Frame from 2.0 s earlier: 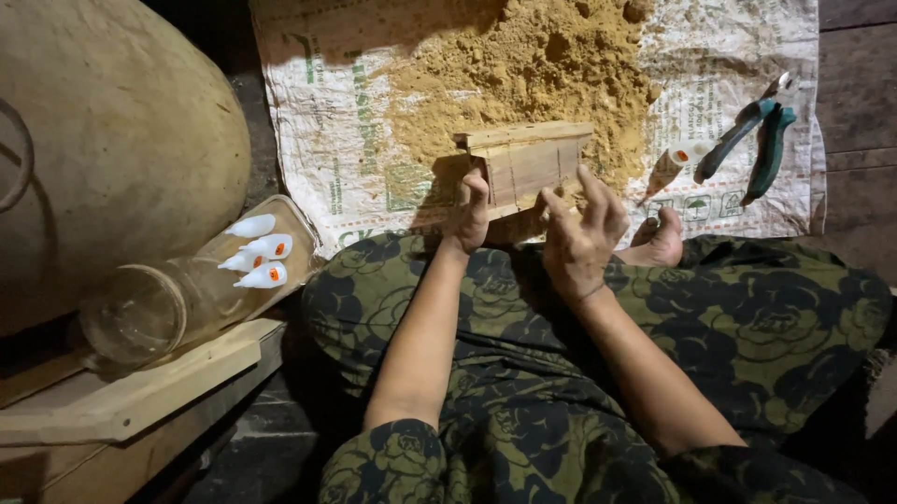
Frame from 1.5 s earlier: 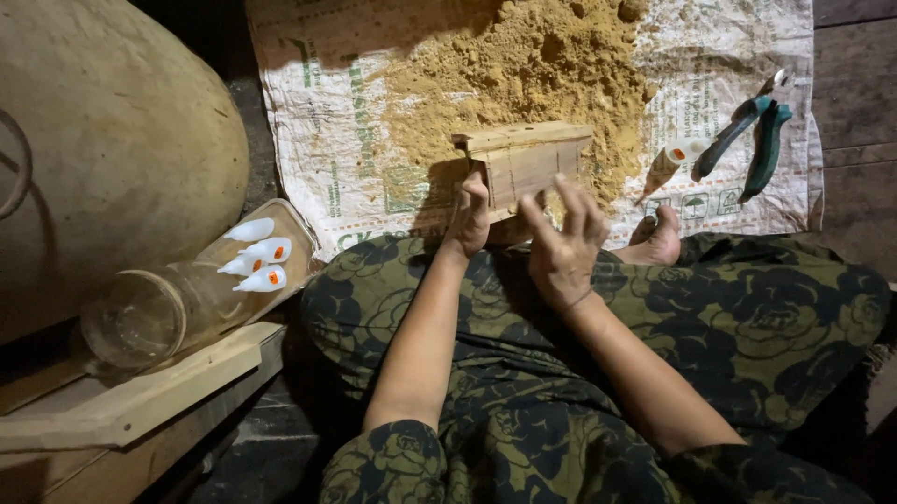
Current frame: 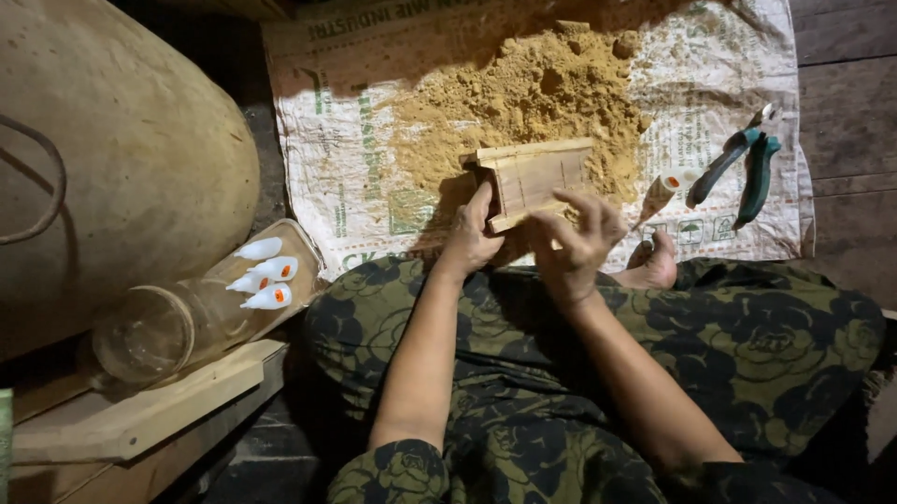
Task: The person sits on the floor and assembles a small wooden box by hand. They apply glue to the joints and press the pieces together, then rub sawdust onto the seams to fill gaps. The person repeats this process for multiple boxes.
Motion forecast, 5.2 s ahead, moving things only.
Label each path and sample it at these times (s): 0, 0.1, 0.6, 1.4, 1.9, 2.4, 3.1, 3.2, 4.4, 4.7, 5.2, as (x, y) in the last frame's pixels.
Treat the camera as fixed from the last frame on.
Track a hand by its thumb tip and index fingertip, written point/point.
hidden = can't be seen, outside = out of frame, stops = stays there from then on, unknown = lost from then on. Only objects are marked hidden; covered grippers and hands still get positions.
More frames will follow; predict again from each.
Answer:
left hand: (508, 230)/(505, 187) (507, 228)/(506, 188) (507, 230)/(511, 199) (506, 234)/(509, 196) (502, 233)/(504, 195) (499, 231)/(501, 192) (496, 232)/(501, 181) stops
right hand: (533, 209)/(535, 213) (519, 211)/(516, 212) (503, 240)/(504, 221) (506, 244)/(510, 215) (512, 239)/(509, 217) (510, 240)/(504, 215) (517, 245)/(499, 222) (520, 241)/(504, 217) (535, 232)/(522, 212) (545, 231)/(529, 215) (561, 236)/(542, 220)

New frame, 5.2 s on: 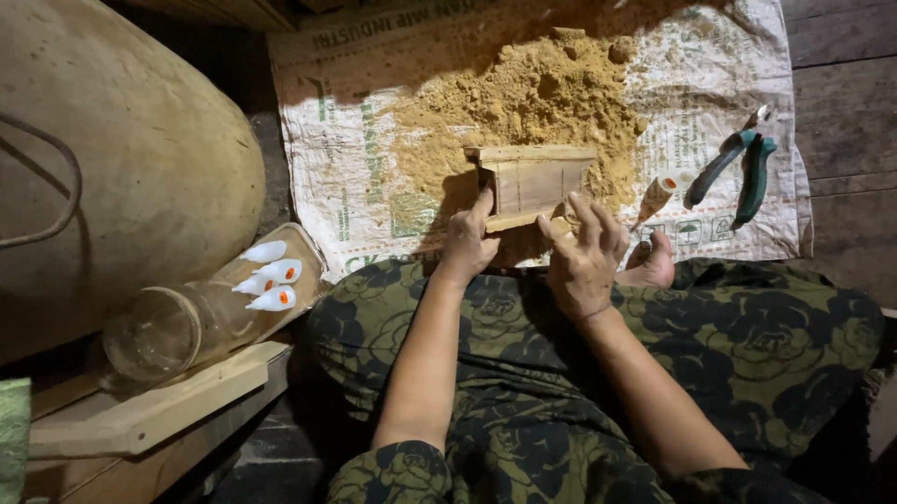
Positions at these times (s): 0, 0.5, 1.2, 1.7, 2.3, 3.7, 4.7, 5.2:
small white glue bottle: (657, 196) (657, 196) (657, 196) (657, 196) (657, 196) (657, 196) (687, 187) (584, 240)
right hand: (558, 237)/(539, 221) (566, 229)/(555, 224) (575, 235)/(574, 206) (583, 233)/(584, 206) (595, 235)/(598, 213) (526, 247)/(496, 222) (670, 184)/(697, 175) (567, 237)/(575, 220)

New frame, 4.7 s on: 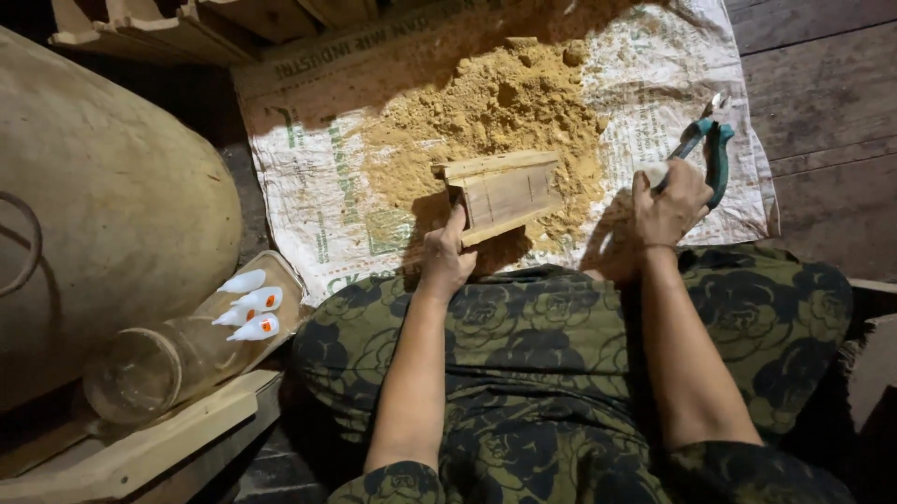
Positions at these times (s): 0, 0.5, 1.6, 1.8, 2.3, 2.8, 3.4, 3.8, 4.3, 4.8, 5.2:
small white glue bottle: (652, 178) (554, 239) (532, 246) (522, 247) (488, 256) (481, 256) (477, 257) (475, 257) (480, 256) (490, 253) (499, 251)
right hand: (638, 176)/(662, 165) (541, 238)/(546, 220) (524, 253)/(529, 231) (522, 255)/(528, 235) (499, 258)/(494, 244) (489, 260)/(489, 247) (486, 258)/(483, 248) (484, 258)/(484, 249) (488, 257)/(488, 250) (501, 255)/(498, 247) (504, 250)/(506, 244)

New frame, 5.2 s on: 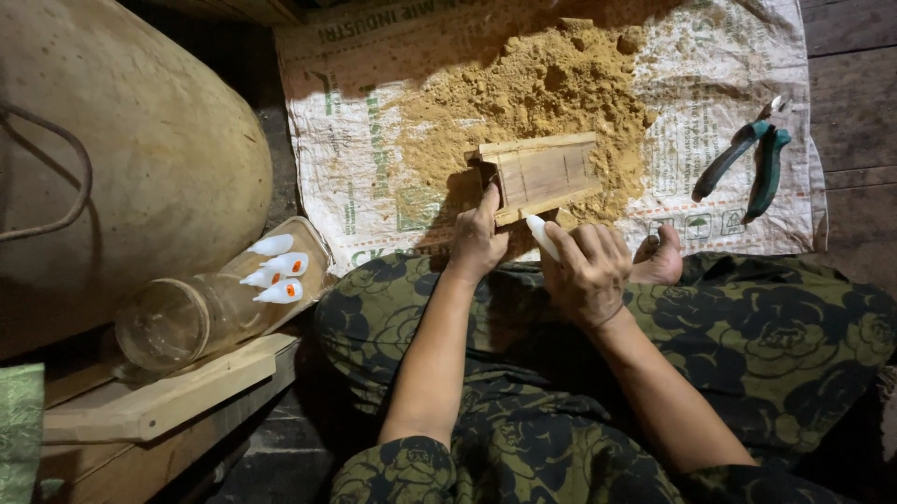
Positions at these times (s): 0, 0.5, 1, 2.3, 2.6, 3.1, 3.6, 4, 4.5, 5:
small white glue bottle: (544, 237) (536, 237) (552, 233) (589, 223) (595, 219) (606, 216) (617, 215) (663, 199) (638, 204) (633, 203)
right hand: (543, 237)/(546, 231) (537, 241)/(538, 232) (553, 235)/(556, 228) (587, 226)/(593, 219) (593, 221)/(599, 215) (608, 217)/(612, 210) (616, 215)/(622, 207) (649, 205)/(671, 195) (634, 207)/(645, 195) (629, 204)/(642, 199)

